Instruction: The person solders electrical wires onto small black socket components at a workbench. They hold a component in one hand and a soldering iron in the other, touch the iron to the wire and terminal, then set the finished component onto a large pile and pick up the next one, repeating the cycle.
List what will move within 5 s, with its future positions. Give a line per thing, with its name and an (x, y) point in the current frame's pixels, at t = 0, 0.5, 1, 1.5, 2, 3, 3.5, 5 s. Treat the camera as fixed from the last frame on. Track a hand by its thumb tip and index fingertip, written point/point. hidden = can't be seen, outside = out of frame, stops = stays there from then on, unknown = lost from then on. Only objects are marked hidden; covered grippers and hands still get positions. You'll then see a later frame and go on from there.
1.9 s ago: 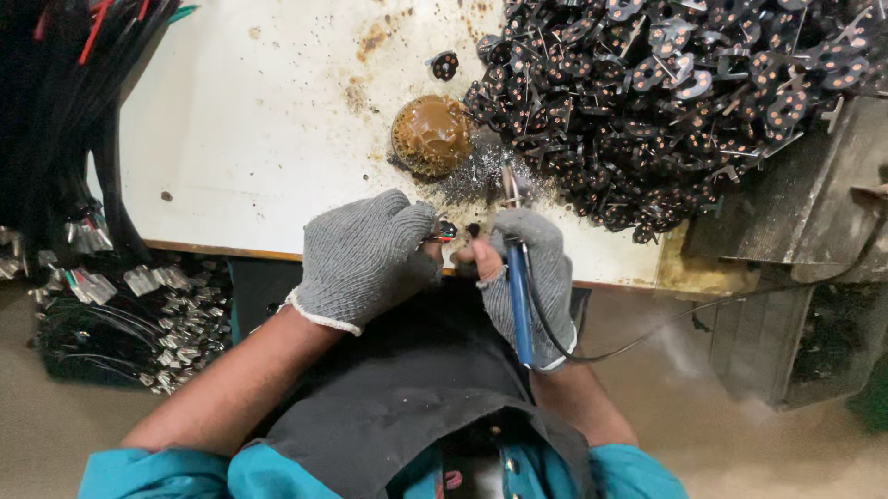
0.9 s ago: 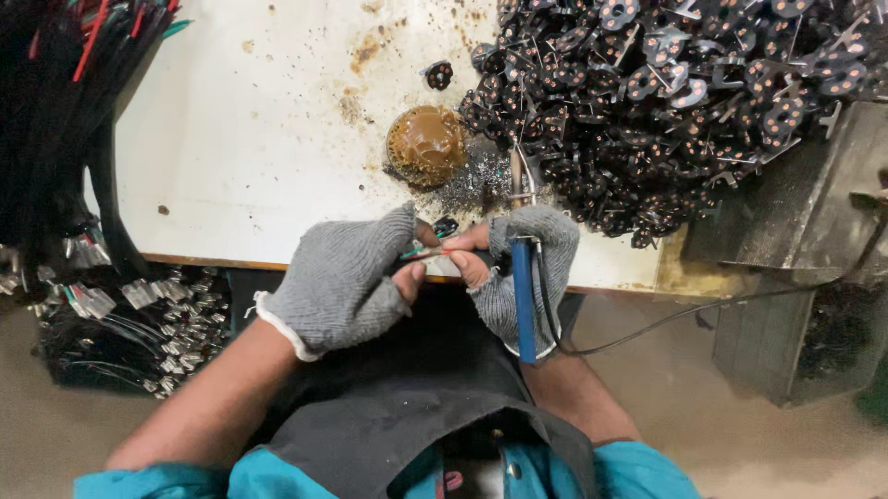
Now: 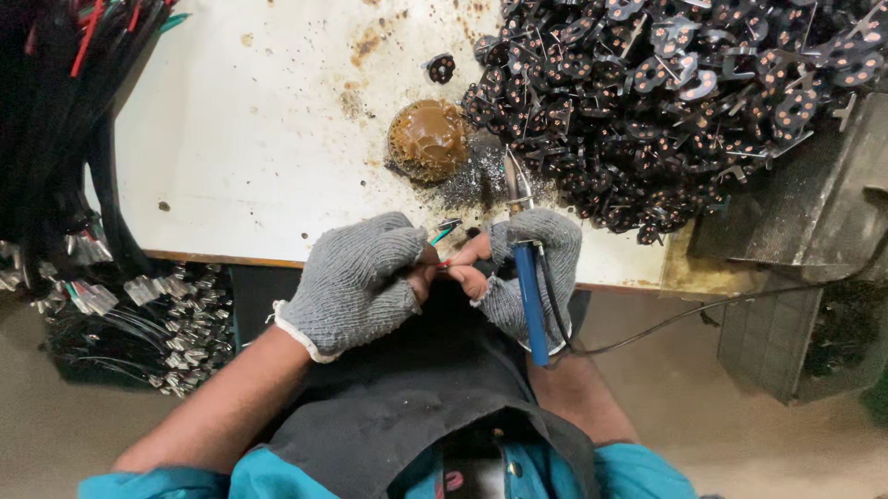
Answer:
blue-handled soldering iron: (524, 259) (526, 284) (539, 265) (532, 250) (531, 257) (478, 284) (487, 266) (482, 269)
black cable with red and green wires: (433, 261) (422, 281) (328, 153) (343, 137) (344, 144) (407, 272) (417, 252) (421, 254)
small black socket component: (448, 226) (437, 235) (341, 92) (358, 76) (363, 89) (437, 265) (431, 242) (428, 246)
left hand: (424, 286)/(425, 271) (430, 294)/(422, 283) (353, 161)/(334, 160) (373, 150)/(352, 145) (371, 158)/(353, 153) (412, 288)/(401, 275) (417, 267)/(407, 255) (418, 256)/(413, 248)
right hand: (451, 272)/(484, 246) (447, 298)/(496, 260) (472, 246)/(522, 239) (471, 236)/(524, 226) (470, 241)/(520, 232) (442, 271)/(433, 246) (425, 263)/(449, 234) (429, 271)/(441, 240)

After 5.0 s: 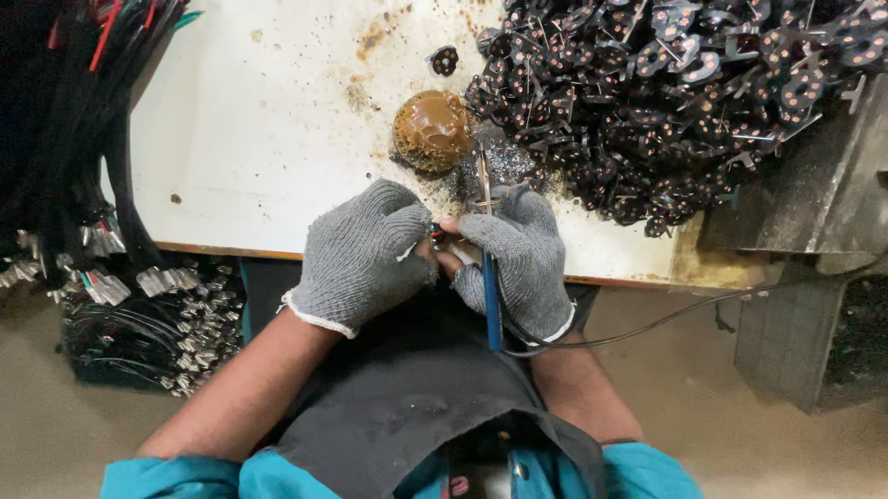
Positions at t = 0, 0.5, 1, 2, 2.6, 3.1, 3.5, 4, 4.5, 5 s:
blue-handled soldering iron: (488, 252) (490, 252) (498, 263) (481, 310) (483, 311) (519, 291) (498, 306) (497, 309) (499, 307) (567, 219)
left hand: (424, 240)/(420, 232) (427, 236)/(421, 230) (423, 234)/(418, 227) (422, 240)/(419, 220) (425, 237)/(419, 222) (423, 239)/(416, 222) (424, 235)/(419, 219) (425, 241)/(421, 211) (422, 230)/(417, 216) (423, 239)/(415, 223)
right hand: (435, 256)/(447, 222) (436, 252)/(446, 220) (438, 264)/(458, 229) (459, 302)/(458, 286) (461, 303)/(454, 289) (489, 272)/(496, 257) (470, 289)/(477, 270) (470, 291)/(478, 280) (464, 289)/(476, 277) (518, 188)/(548, 177)

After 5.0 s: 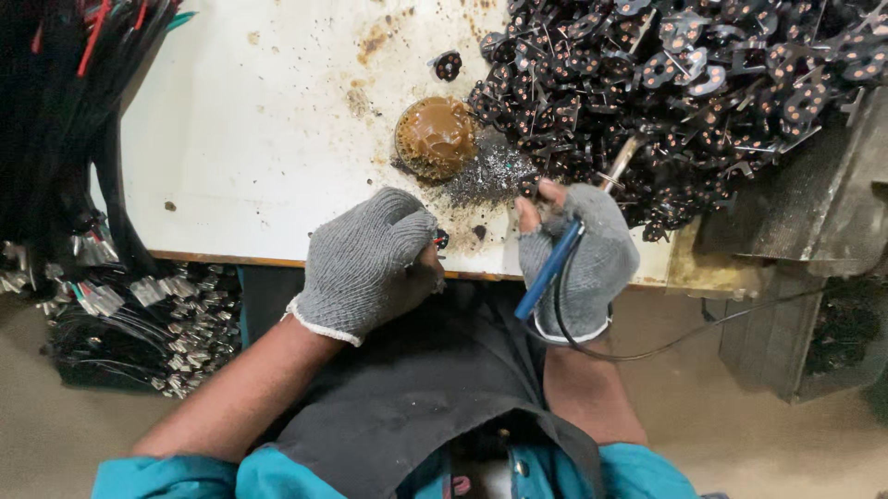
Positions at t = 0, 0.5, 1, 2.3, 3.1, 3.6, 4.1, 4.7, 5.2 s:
blue-handled soldering iron: (573, 233) (508, 272) (509, 261) (500, 272) (525, 245) (504, 266) (507, 268) (509, 244) (507, 253)
small black socket component: (529, 189) (464, 249) (452, 253) (461, 248) (474, 223) hidden hidden (458, 224) (458, 224)
left hand: (430, 252)/(422, 238) (430, 245)/(426, 236) (431, 249)/(423, 238) (426, 249)/(418, 237) (430, 253)/(421, 240) (416, 273)/(416, 235) unknown
right hand: (524, 201)/(555, 192) (473, 249)/(478, 236) (462, 250)/(477, 236) (465, 253)/(465, 237) (468, 241)/(492, 233) (442, 264)/(454, 223) (467, 242)/(479, 233) (460, 233)/(466, 201) (451, 235)/(479, 211)

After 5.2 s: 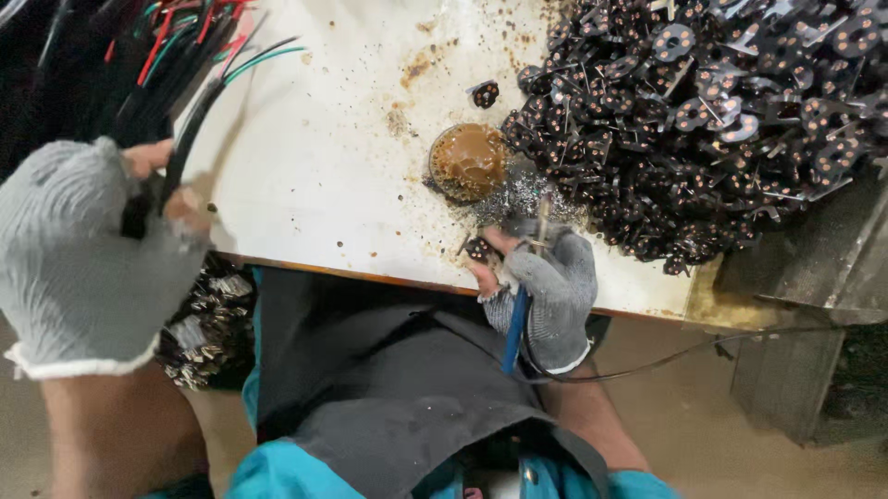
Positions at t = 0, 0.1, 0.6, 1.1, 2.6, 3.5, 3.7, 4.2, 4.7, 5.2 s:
blue-handled soldering iron: (524, 288) (553, 306) (553, 332) (560, 334) (571, 343) (551, 311) (576, 313) (541, 274) (529, 291) (534, 331)
black cable with red and green wires: (180, 155) (308, 249) (449, 324) (454, 306) (439, 314) (443, 308) (410, 296) (394, 167) (432, 268) (454, 266)
left hand: (196, 216)/(183, 190) (283, 284)/(286, 258) (440, 351)/(442, 314) (436, 318)/(439, 307) (454, 328)/(450, 325) (445, 322)/(444, 302) (448, 274)/(429, 270) (432, 174)/(409, 170) (440, 278)/(436, 269) (451, 282)/(452, 264)
right hand: (470, 266)/(499, 245) (484, 283)/(513, 252) (473, 318)/(482, 306) (477, 318)/(490, 315) (486, 344)/(517, 314) (480, 308)/(533, 283) (502, 279)/(533, 279) (487, 252)/(517, 241) (467, 292)/(496, 259) (502, 314)/(510, 294)

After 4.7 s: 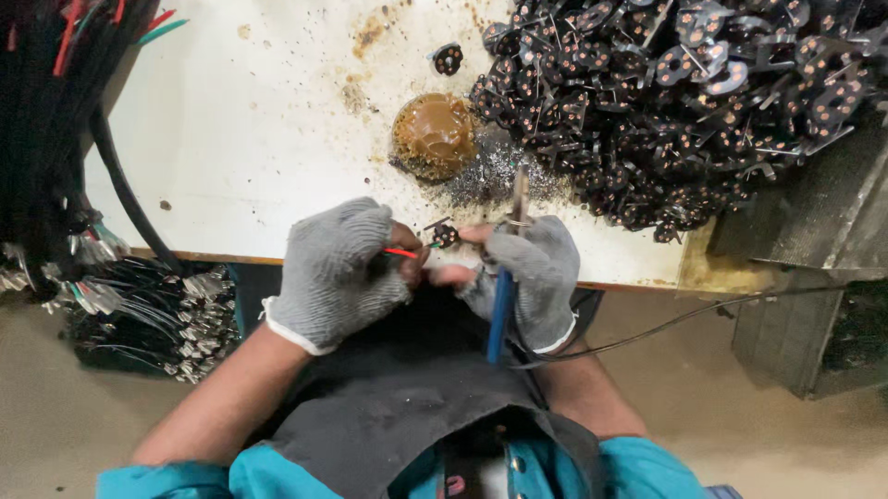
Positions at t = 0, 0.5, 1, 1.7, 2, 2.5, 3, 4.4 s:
blue-handled soldering iron: (506, 270) (515, 312) (492, 313) (493, 312) (499, 313) (489, 318) (514, 307) (521, 261)
black cable with red and green wires: (402, 252) (427, 248) (429, 242) (431, 244) (431, 240) (431, 242) stops
left hand: (412, 262)/(406, 254) (426, 265)/(425, 246) (428, 257)/(418, 231) (429, 256)/(420, 230) (434, 258)/(421, 229) (432, 258)/(418, 233) (428, 257)/(417, 235) (437, 266)/(417, 243)
right hand: (442, 276)/(471, 238) (481, 295)/(489, 274) (474, 301)/(469, 274) (476, 296)/(470, 263) (474, 298)/(469, 272) (467, 307)/(465, 287) (480, 284)/(493, 265) (438, 266)/(461, 246)

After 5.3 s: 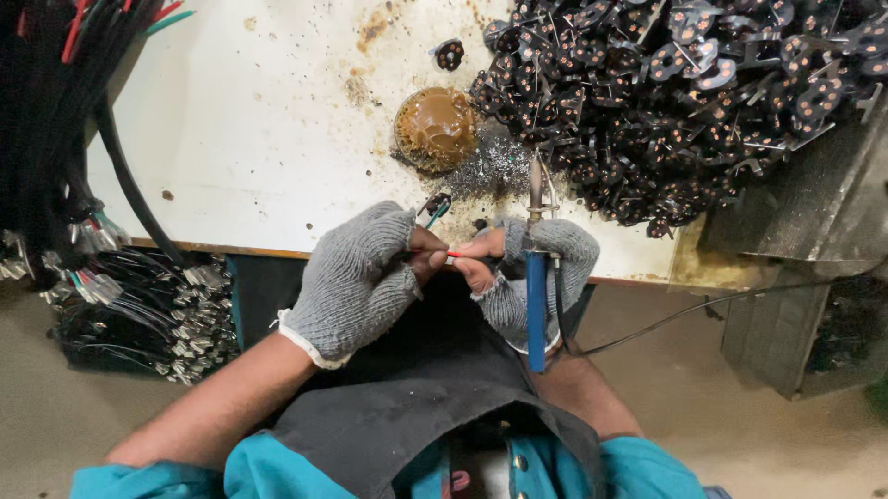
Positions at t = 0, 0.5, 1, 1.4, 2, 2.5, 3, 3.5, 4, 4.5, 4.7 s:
blue-handled soldering iron: (536, 263) (533, 268) (550, 244) (541, 234) (536, 246) (517, 290) (536, 282) (498, 276) (503, 255) (490, 256) (490, 256)
small black socket component: (437, 205) (427, 203) (345, 93) (359, 75) (362, 93) (433, 252) (452, 261) (452, 279) (435, 220) stops
black cable with red and green wires: (430, 249) (431, 262) (340, 145) (351, 125) (349, 137) (393, 274) (423, 307) (423, 314) (411, 235) stops
left hand: (437, 260)/(433, 256) (430, 277)/(430, 262) (391, 150)/(361, 158) (393, 132)/(369, 128) (393, 134)/(370, 137) (423, 295)/(411, 296) (437, 333)/(425, 322) (432, 327)/(424, 306) (417, 252)/(412, 231) (422, 244)/(415, 227) (425, 242)/(413, 228)
right hand: (459, 258)/(470, 248) (458, 269)/(518, 239) (477, 227)/(535, 214) (476, 221)/(524, 206) (471, 233)/(515, 221) (443, 276)/(471, 248) (454, 280)/(475, 255) (456, 266)/(453, 247) (433, 252)/(457, 208) (430, 244)/(449, 216) (430, 245)/(447, 217)

